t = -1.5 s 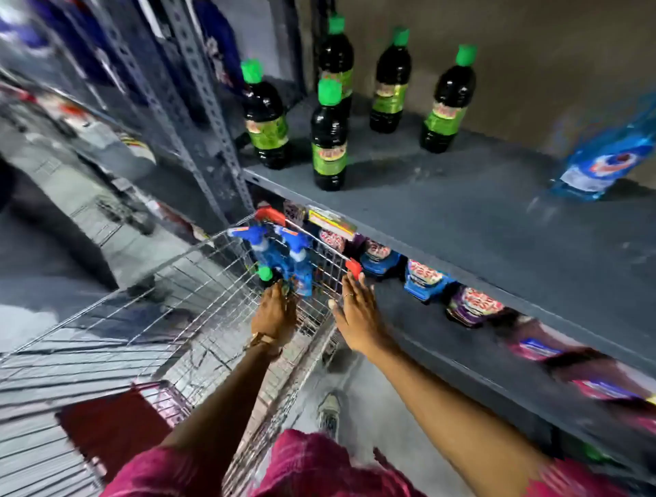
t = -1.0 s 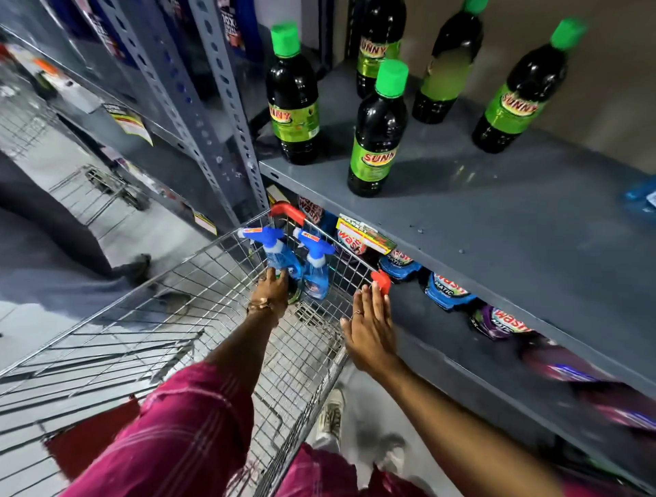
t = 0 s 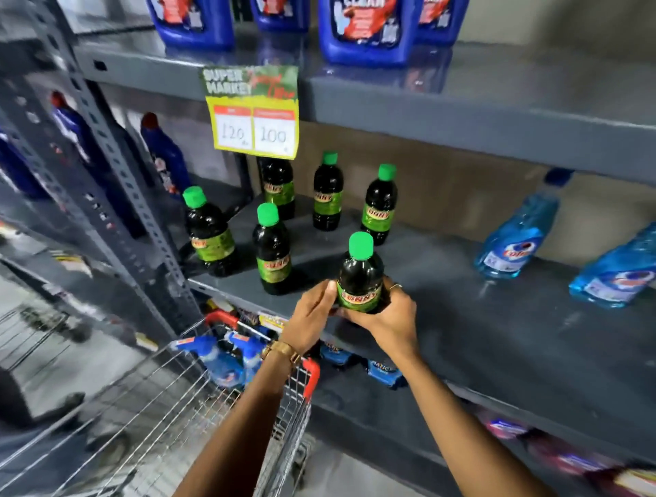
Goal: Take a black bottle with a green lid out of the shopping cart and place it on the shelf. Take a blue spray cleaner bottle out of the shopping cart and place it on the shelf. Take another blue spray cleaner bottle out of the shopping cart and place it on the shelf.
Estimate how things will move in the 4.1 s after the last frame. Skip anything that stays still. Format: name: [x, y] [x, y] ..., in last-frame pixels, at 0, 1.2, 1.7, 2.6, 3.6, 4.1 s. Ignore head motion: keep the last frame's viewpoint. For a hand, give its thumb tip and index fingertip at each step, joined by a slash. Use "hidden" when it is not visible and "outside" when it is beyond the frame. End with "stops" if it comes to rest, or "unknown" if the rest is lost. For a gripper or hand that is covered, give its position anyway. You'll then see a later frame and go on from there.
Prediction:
blue spray cleaner bottle: [252, 361] [252, 361] [255, 362] [394, 316] [551, 318] [545, 328]
left hand: [334, 285]/[349, 293] [239, 379]/[221, 372] [263, 365]/[250, 354] [396, 322]/[385, 290] [513, 343]/[510, 331] [299, 373]/[298, 364]
right hand: [337, 315]/[356, 287] [256, 406]/[280, 362] [275, 421]/[285, 374] [358, 361]/[380, 334] [514, 367]/[563, 332] [321, 402]/[332, 367]

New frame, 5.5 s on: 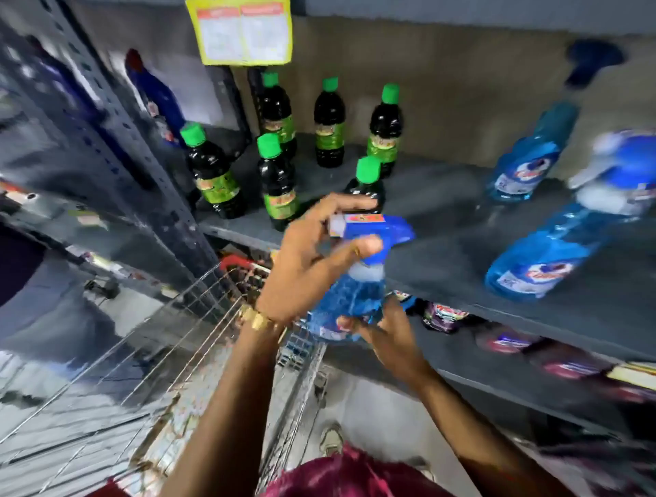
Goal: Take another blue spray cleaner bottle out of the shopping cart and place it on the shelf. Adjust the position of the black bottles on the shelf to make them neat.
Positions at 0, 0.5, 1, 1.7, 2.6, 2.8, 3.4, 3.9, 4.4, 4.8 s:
black bottle with green lid: [365, 192] [365, 192] [365, 192] [365, 192] [365, 192] [365, 192] [365, 192] [365, 192] [365, 192] [353, 211]
blue spray cleaner bottle: [554, 244] [554, 244] [554, 244] [554, 244] [554, 244] [554, 244] [539, 233] [545, 235] [557, 240] [557, 240]
blue spray cleaner bottle: [356, 285] outside outside outside outside stops
left hand: [376, 242]/[373, 206] [621, 329]/[636, 285] [654, 293]/outside [595, 318]/[590, 286] [535, 339]/[537, 303] [486, 290]/[467, 264] [476, 285]/[470, 260] [474, 283]/[464, 256] [340, 261]/[329, 234] [328, 241]/[326, 221]
right hand: [341, 325]/[348, 297] [653, 335]/outside outside outside [613, 362]/[612, 349] [504, 320]/[563, 293] [507, 290]/[528, 275] [512, 289]/[534, 272] [372, 278]/[395, 247] [348, 245]/[362, 217]

